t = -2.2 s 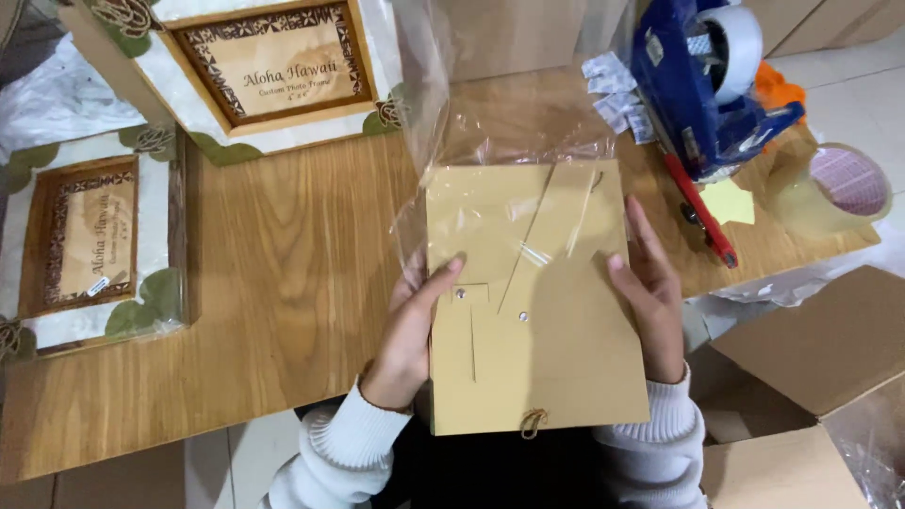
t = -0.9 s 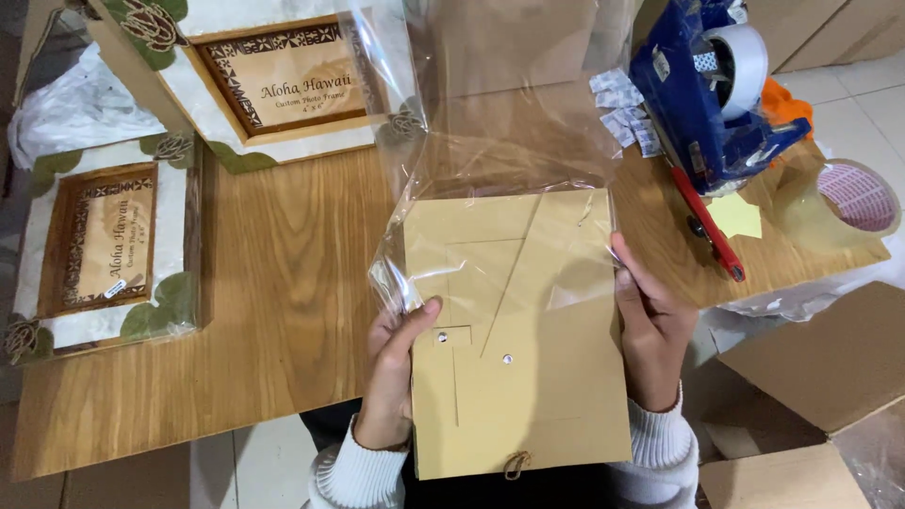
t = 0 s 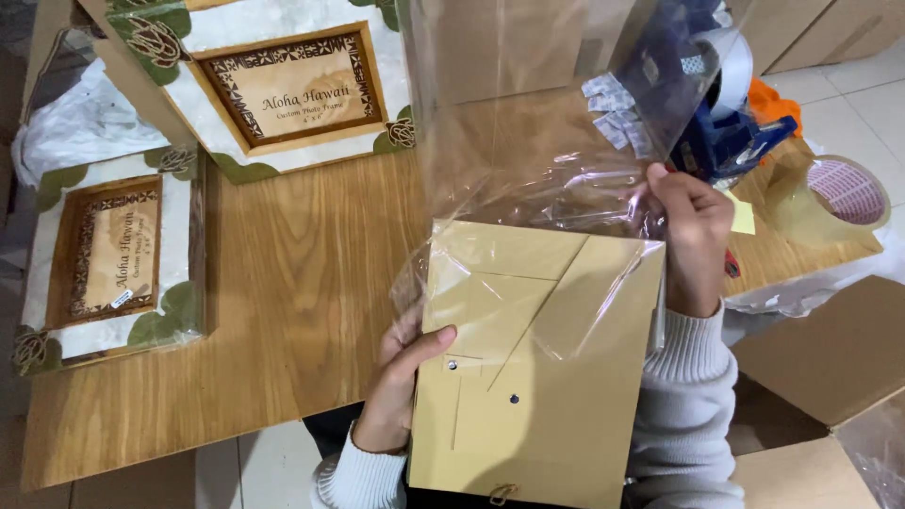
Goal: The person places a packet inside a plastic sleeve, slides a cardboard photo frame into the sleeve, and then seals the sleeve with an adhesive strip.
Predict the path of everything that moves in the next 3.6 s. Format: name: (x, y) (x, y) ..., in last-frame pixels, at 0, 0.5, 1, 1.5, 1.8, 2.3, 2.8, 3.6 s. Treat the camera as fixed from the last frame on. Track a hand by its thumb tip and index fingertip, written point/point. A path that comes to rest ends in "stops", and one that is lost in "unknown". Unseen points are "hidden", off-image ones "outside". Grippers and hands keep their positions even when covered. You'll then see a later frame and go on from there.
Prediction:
photo frame with tan cardboard back: (534, 362) (518, 332) (515, 332) (546, 323) (528, 342) (486, 315) (503, 334) (486, 349)
clear plastic sleeve: (544, 163) (504, 155) (506, 159) (546, 159) (511, 181) (420, 176) (462, 183) (466, 188)
left hand: (451, 332)/(452, 284) (440, 313)/(436, 276) (435, 308)/(426, 272) (468, 349)/(464, 292) (377, 296)/(420, 258) (372, 275)/(399, 262) (387, 262)/(418, 266) (382, 274)/(411, 264)
right hand: (650, 172)/(643, 207) (612, 232)/(587, 243) (607, 283)/(594, 292) (649, 282)/(649, 318) (628, 296)/(618, 322) (617, 383)/(595, 286) (588, 434)/(602, 302) (583, 474)/(595, 353)

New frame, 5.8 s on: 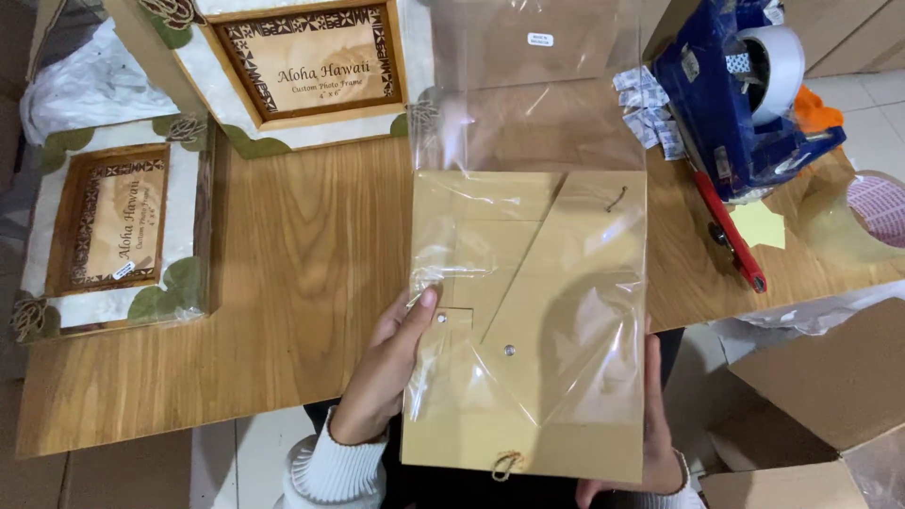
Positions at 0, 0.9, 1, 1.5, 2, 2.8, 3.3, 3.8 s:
photo frame with tan cardboard back: (526, 320) (524, 296) (526, 291) (526, 292) (533, 280) (525, 311) (525, 296) (514, 284)
clear plastic sleeve: (529, 212) (515, 214) (517, 220) (521, 229) (527, 237) (522, 273) (523, 282) (512, 276)
left hand: (431, 294)/(452, 282) (444, 305)/(424, 251) (450, 321)/(417, 257) (485, 440)/(426, 298) (498, 407)/(439, 318) (499, 454)/(444, 342) (484, 425)/(441, 367) (466, 404)/(450, 340)

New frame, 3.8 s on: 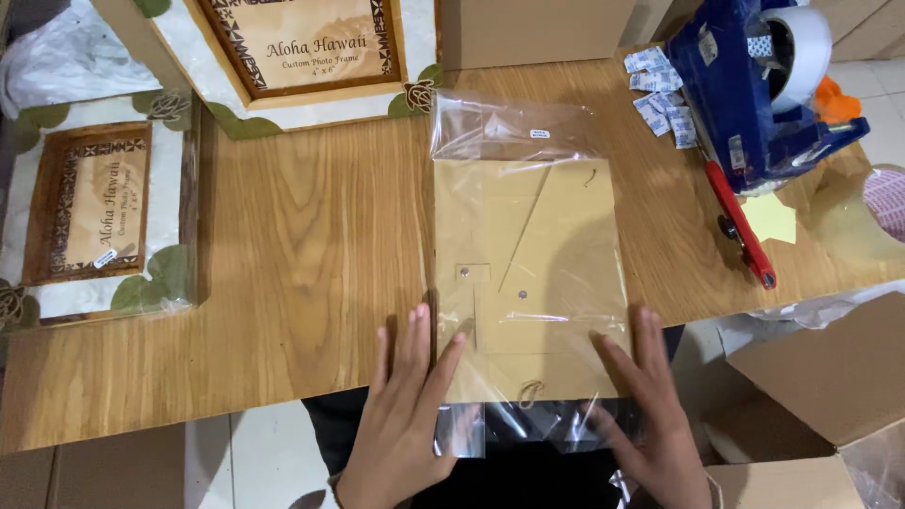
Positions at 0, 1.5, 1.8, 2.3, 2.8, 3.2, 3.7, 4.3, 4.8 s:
clear plastic sleeve: (527, 269) (536, 270) (534, 265) (534, 272) (528, 285) (527, 295) (529, 290) (523, 294) (537, 280)
left hand: (475, 402)/(460, 336) (489, 402)/(452, 287) (491, 396)/(448, 290) (476, 389)/(442, 325) (469, 453)/(419, 327) (509, 384)/(488, 305) (501, 379)/(483, 306) (469, 413)/(426, 293) (488, 405)/(445, 295)
right hand: (590, 408)/(614, 337) (600, 410)/(628, 310) (597, 399)/(624, 311) (599, 393)/(619, 350) (661, 433)/(646, 348) (537, 170)/(530, 137) (429, 120)/(439, 129) (592, 269)/(585, 204) (596, 431)/(625, 315)

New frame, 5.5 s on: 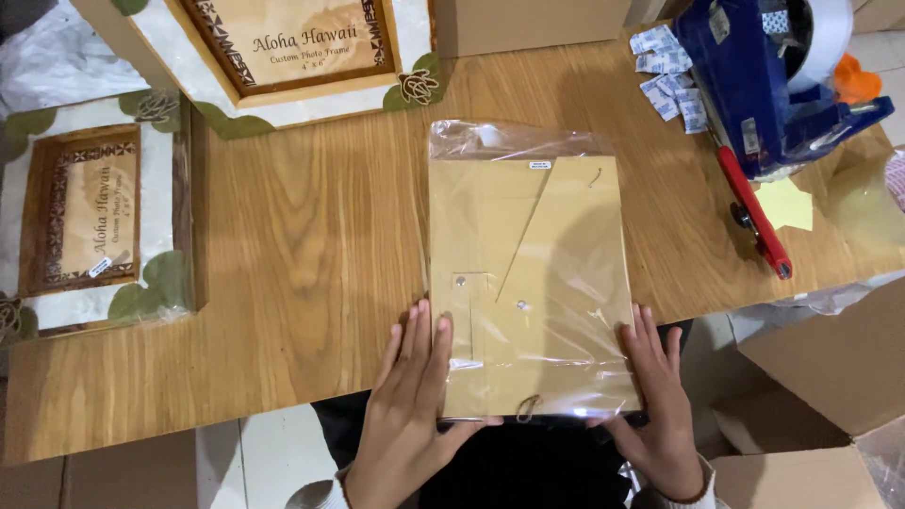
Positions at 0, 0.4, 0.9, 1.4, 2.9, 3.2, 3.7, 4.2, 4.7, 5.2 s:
photo frame with tan cardboard back: (532, 283) (525, 269) (531, 271) (531, 271) (528, 263) (536, 270) (544, 274) (551, 268) (553, 282) (584, 307)
clear plastic sleeve: (532, 287) (525, 282) (534, 299) (532, 290) (530, 291) (538, 300) (542, 302) (547, 298) (550, 323) (576, 320)
left hand: (504, 420)/(443, 322) (497, 403)/(443, 335) (483, 483)/(442, 336) (519, 418)/(446, 305) (599, 394)/(609, 331) (584, 397)/(613, 339) (608, 433)/(651, 366) (616, 398)/(648, 349) (480, 347)/(431, 268) (467, 417)/(438, 344)
right hand: (590, 412)/(627, 328) (593, 396)/(621, 346) (639, 424)/(653, 366) (584, 405)/(633, 311) (641, 418)/(646, 432) (636, 447)/(638, 454) (642, 415)/(627, 411) (635, 419)/(624, 443) (666, 384)/(677, 317) (714, 380)/(724, 345)

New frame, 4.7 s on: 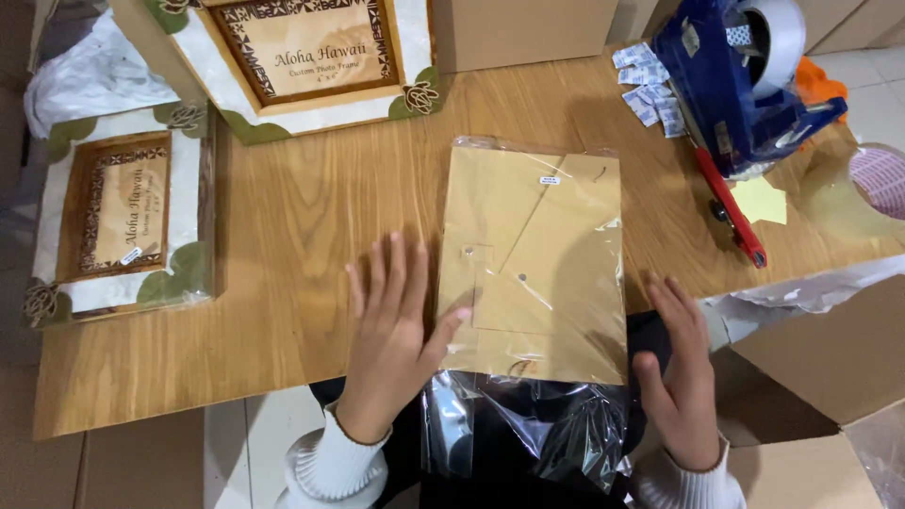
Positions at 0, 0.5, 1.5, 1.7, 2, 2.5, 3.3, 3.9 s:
photo frame with tan cardboard back: (533, 260) (561, 282) (542, 334) (491, 270) (520, 251) stops
clear plastic sleeve: (532, 297) (553, 292) (537, 344) (495, 307) (527, 286) (541, 283) stops
left hand: (470, 320)/(426, 248) (458, 383)/(431, 316) (445, 410)/(420, 350) (424, 363)/(385, 305) (456, 329)/(422, 282) (506, 343)/(464, 277) (560, 455)/(561, 441) (492, 410)/(516, 334)
right hand: (638, 352)/(648, 293) (678, 345)/(688, 314) (655, 172)/(654, 137) (672, 327)/(666, 304) (539, 468)/(537, 448) (555, 415)/(569, 394) (596, 435)/(581, 410) (546, 365)/(553, 354)

